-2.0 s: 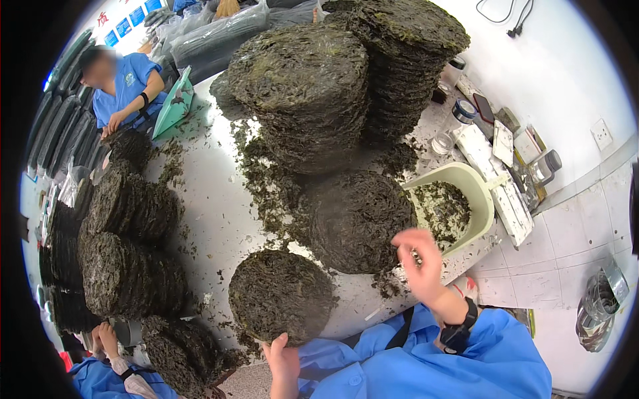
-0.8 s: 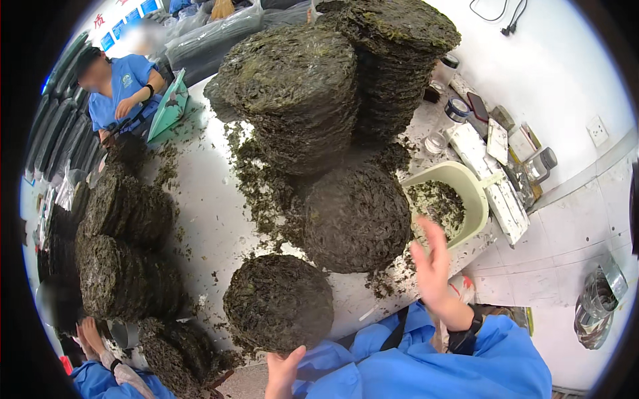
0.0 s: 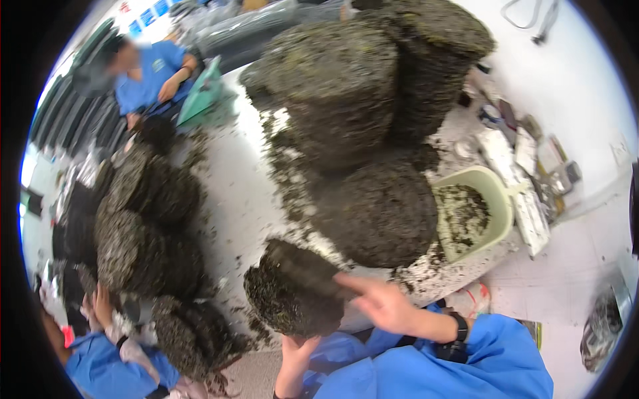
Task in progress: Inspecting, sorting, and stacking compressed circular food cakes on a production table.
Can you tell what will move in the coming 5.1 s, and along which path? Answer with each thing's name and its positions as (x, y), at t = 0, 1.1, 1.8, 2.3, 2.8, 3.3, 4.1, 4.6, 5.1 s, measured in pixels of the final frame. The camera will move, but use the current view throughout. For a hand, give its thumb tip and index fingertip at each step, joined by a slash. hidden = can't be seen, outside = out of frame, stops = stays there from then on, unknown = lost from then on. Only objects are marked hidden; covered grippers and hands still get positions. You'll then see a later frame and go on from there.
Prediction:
round seaweed cake: (295, 291) (394, 219) hidden hidden hidden hidden hidden hidden hidden
short stack of seaweed cakes: (377, 214) (377, 214) (374, 224) (349, 234) (310, 251) (161, 334) (155, 313) (139, 303) (139, 303)
left hand: (318, 336)/(297, 311) (360, 285)/(374, 249) (374, 273)/(316, 242) (314, 259)/(301, 246) (262, 321)/(217, 324) (210, 365)/(208, 356) (197, 344)/(197, 338) (194, 334)/(194, 341) (315, 235)/(279, 203)
right hand: (359, 301)/(349, 278) (454, 247)/(454, 230) (436, 198)/(419, 185) (404, 210)/(387, 211) (340, 230)/(321, 239) (182, 299)/(183, 309) (198, 281)/(210, 276) (345, 199)/(339, 191) (441, 130)/(438, 128)

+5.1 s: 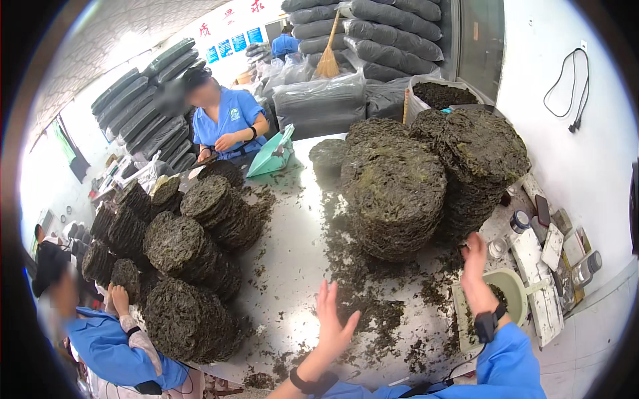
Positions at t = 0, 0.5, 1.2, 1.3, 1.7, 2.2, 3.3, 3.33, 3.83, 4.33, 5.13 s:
tall stack of seaweed cakes: (395, 198) (387, 200) (322, 214) (291, 213) (251, 204) stops
tall stack of seaweed cakes: (477, 165) (476, 176) (439, 196) (403, 203) (295, 233) (234, 265) (226, 265) stops
round seaweed cake: (329, 157) (329, 157) (329, 157) (329, 157) (329, 157) (329, 157) (329, 157) (329, 157) (329, 157) (324, 159) (323, 171)
left hand: (356, 313)/(334, 284) (387, 256)/(354, 233) (290, 250)/(293, 239) (264, 246)/(268, 239) (233, 286)/(230, 277) (285, 364)/(272, 353) (224, 315)/(194, 296) (242, 332)/(213, 316) (320, 372)/(306, 354) (317, 366)/(303, 347) (320, 373)/(304, 353)
right hand: (476, 237)/(475, 233) (506, 195)/(495, 193) (473, 228)/(461, 228) (444, 229)/(428, 231) (359, 268)/(358, 266) (269, 315)/(302, 313) (312, 301)/(321, 298) (317, 299)/(325, 293) (340, 188)/(337, 171) (323, 186)/(319, 175) (329, 184)/(323, 174)

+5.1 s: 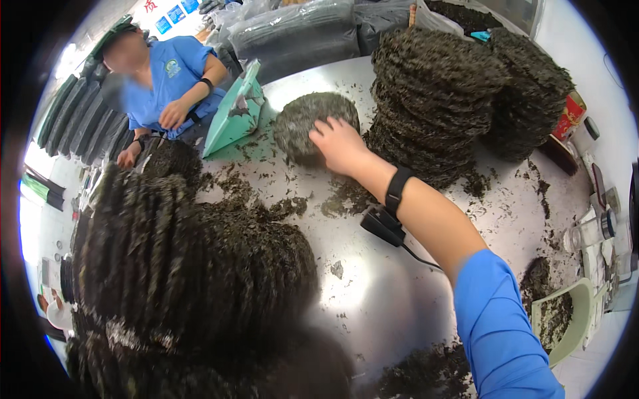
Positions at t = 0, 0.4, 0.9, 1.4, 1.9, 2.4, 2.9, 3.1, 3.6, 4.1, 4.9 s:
round seaweed cake: (316, 128) (392, 272) (397, 341) (399, 359) (399, 359) (399, 359) (399, 359) (399, 359) (399, 359) (399, 359) (331, 392)
medium stack of seaweed cakes: (431, 105) (431, 105) (431, 105) (435, 119) (314, 131) (264, 148) (266, 136) stops
medium stack of seaweed cakes: (526, 95) (526, 95) (526, 95) (526, 95) (526, 95) (526, 95) (509, 98) (516, 97) (445, 135) (324, 284) (331, 272)
right hand: (331, 150)/(318, 135) (433, 331)/(419, 312) outside (465, 156)/(479, 152) (352, 164)/(368, 148) (321, 191)/(348, 169) (544, 135)/(551, 133) (536, 131)/(536, 121) (480, 167)/(473, 143) (417, 254)/(424, 210) (425, 390)/(415, 374)

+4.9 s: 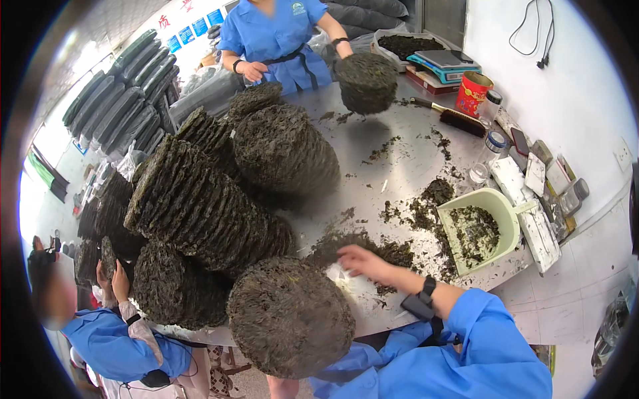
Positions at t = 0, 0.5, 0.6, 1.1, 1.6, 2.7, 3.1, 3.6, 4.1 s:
round seaweed cake: (290, 316) (321, 300) (321, 299) (310, 312) (310, 316) (328, 306) (312, 301) stops
left hand: (275, 372)/(274, 344) (313, 341)/(306, 321) (327, 332)/(314, 313) (313, 344)/(307, 324) (306, 353)/(305, 329) (328, 330)/(324, 312) (322, 337)/(313, 315) (338, 338)/(327, 320) (325, 336)/(315, 318)
right hand: (346, 259)/(340, 253) (365, 298)/(357, 273) (352, 327)/(339, 297) (406, 257)/(413, 240) (486, 360)/(404, 371) (460, 225)/(458, 223) (341, 323)/(331, 292) (343, 332)/(333, 290) (342, 314)/(332, 296)

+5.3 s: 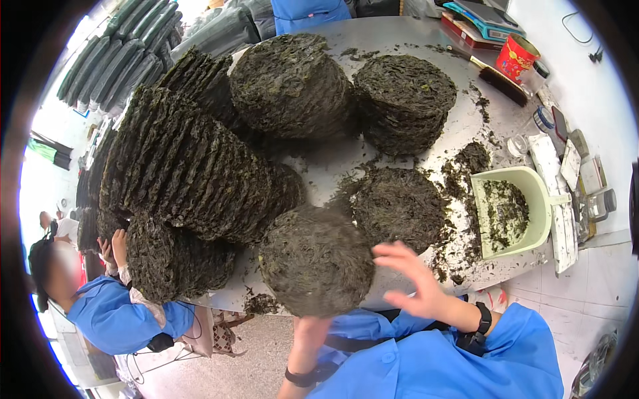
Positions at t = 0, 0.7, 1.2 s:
round seaweed cake: (316, 260) (335, 259) (330, 263)
left hand: (321, 313)/(314, 286) (338, 318)/(334, 290) (339, 323)/(333, 293)
right hand: (385, 297)/(381, 257) (344, 306)/(343, 298) (462, 220)/(463, 195)

